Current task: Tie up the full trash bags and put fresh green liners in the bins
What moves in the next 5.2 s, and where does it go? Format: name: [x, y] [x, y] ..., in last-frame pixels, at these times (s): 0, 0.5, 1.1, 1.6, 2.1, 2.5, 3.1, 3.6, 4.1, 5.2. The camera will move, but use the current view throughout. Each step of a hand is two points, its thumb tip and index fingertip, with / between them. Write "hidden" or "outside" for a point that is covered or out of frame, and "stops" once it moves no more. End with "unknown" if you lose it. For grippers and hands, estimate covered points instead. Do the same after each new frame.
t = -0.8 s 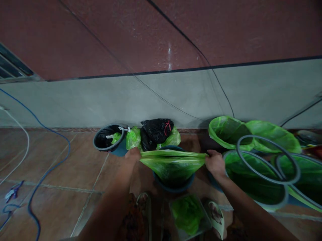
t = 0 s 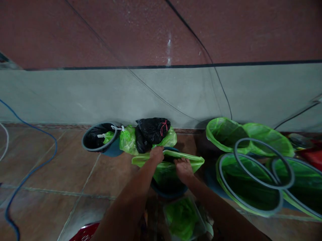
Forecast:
green trash bag with white drawstring: [168, 169] [167, 169] [168, 171] [169, 174] [170, 175] [171, 178] [172, 178] [173, 178] [171, 176] [173, 175]
left hand: [162, 154]/[163, 150] [165, 145]/[165, 147] [166, 149]/[164, 154] [170, 152]/[168, 156] [177, 145]/[176, 148] [179, 142]/[179, 144] [185, 152]/[186, 147] [186, 154]/[182, 164] [182, 160]/[181, 159] [178, 156]/[174, 160]
right hand: [176, 166]/[174, 165] [176, 166]/[170, 162] [176, 167]/[172, 167] [172, 166]/[171, 162] [177, 158]/[176, 155] [180, 154]/[179, 151] [187, 148]/[186, 146] [183, 154]/[180, 152] [181, 167]/[182, 165] [180, 158]/[181, 163]

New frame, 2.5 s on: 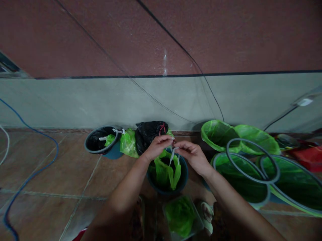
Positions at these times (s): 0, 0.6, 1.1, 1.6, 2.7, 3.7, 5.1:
left hand: [174, 141]/[175, 143] [180, 149]/[181, 145] [181, 151]/[178, 161] [178, 157]/[177, 157] [175, 154]/[171, 159] [177, 162]/[178, 161] [178, 159]/[176, 158]
right hand: [175, 150]/[174, 148] [181, 145]/[180, 143] [178, 151]/[176, 150] [177, 163]/[178, 162] [177, 156]/[177, 161] [179, 156]/[175, 161] [179, 162]/[181, 168]

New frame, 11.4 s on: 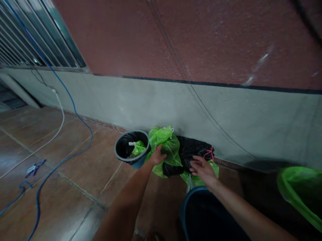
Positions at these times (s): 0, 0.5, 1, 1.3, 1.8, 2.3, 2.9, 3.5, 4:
fresh green bin liner: hidden [233, 199] outside [247, 215] outside hidden hidden hidden hidden
left hand: [165, 155]/[161, 144] [182, 182]/[180, 179] outside outside outside outside unknown
right hand: [189, 161]/[191, 157] outside/[268, 231] outside outside outside outside unknown

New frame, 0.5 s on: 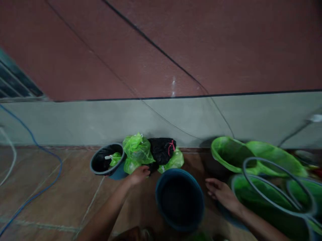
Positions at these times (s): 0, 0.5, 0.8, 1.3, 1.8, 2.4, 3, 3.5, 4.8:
fresh green bin liner: [185, 171] [221, 190] [197, 179] [200, 193] hidden hidden hidden hidden hidden
left hand: [151, 172]/[151, 172] [204, 236]/[201, 219] [180, 214]/[179, 202] [185, 217]/[184, 203] [181, 223]/[181, 210] outside [203, 217]/[206, 203] [171, 188]/[171, 188] [165, 170]/[171, 172]
right hand: [206, 184]/[204, 182] [266, 196]/[260, 190] [274, 203]/[268, 200] [221, 216]/[222, 222] outside [244, 210]/[235, 205] [209, 203]/[203, 189] unknown

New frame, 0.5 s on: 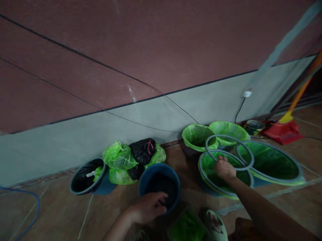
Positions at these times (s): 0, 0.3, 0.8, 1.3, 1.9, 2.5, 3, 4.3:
fresh green bin liner: [187, 171] [171, 169] [173, 179] hidden hidden hidden hidden hidden
left hand: [165, 211]/[168, 199] [154, 203]/[155, 194] [159, 204]/[160, 193] [155, 210]/[157, 199] outside/[192, 231] [165, 197]/[169, 185] [143, 183]/[144, 184] [133, 170]/[139, 170]
right hand: [219, 164]/[217, 160] [227, 167]/[225, 166] [191, 192]/[192, 196] outside [178, 179]/[177, 178] [164, 184]/[165, 175] unknown

